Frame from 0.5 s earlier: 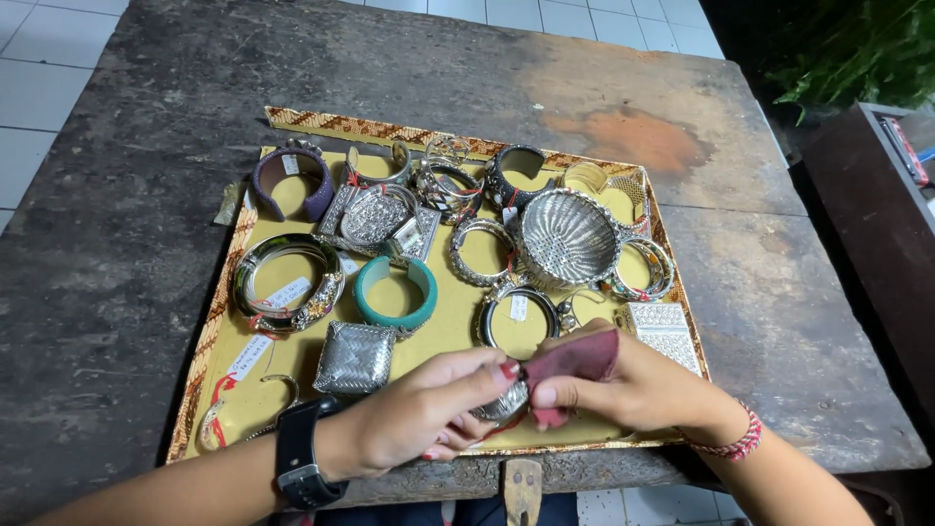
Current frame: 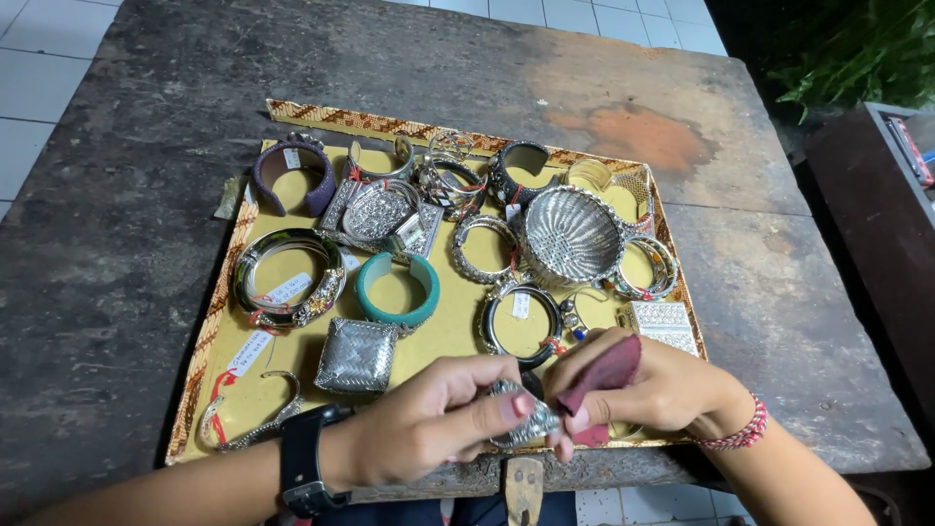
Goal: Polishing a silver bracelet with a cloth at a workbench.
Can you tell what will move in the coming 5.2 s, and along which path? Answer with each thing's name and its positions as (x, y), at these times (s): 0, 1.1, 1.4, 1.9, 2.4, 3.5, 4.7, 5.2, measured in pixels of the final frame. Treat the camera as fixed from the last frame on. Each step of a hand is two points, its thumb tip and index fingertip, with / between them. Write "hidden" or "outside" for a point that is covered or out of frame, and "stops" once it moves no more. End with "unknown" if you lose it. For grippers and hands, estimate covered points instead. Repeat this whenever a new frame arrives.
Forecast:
silver eagle-head bracelet: (522, 416) (534, 434) (517, 463) (521, 393) (514, 342) (509, 367) (516, 366) (517, 364)
maroon polishing cloth: (599, 381) (594, 373) (559, 421) (582, 353) (592, 317) (563, 347) (575, 376) (572, 386)
left hand: (526, 408)/(510, 427) (547, 468)/(534, 446) (545, 504)/(521, 480) (539, 411)/(566, 398) (504, 352)/(496, 377) (519, 377)/(530, 397) (506, 376)/(482, 413) (498, 375)/(486, 412)
right hand: (569, 421)/(572, 429) (597, 423)/(605, 449) (563, 489)/(552, 481) (566, 414)/(568, 400) (557, 364)/(575, 355) (553, 362)/(582, 385) (573, 393)/(554, 402) (567, 391)/(564, 389)

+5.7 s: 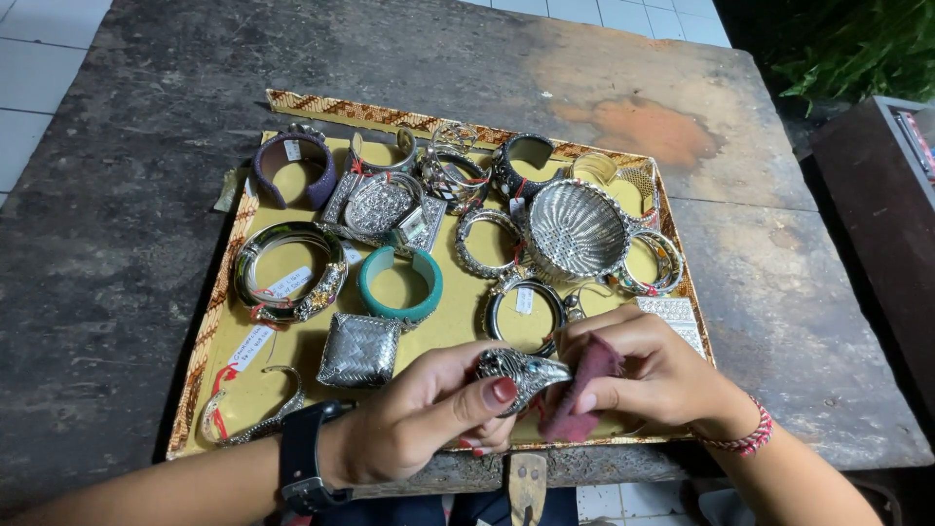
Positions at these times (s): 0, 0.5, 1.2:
silver eagle-head bracelet: (519, 376) (521, 404) (516, 402)
left hand: (508, 391)/(534, 399) (543, 434)/(542, 447) (540, 429)/(554, 432)
right hand: (573, 398)/(596, 401) (565, 421)/(595, 410) (564, 417)/(592, 410)

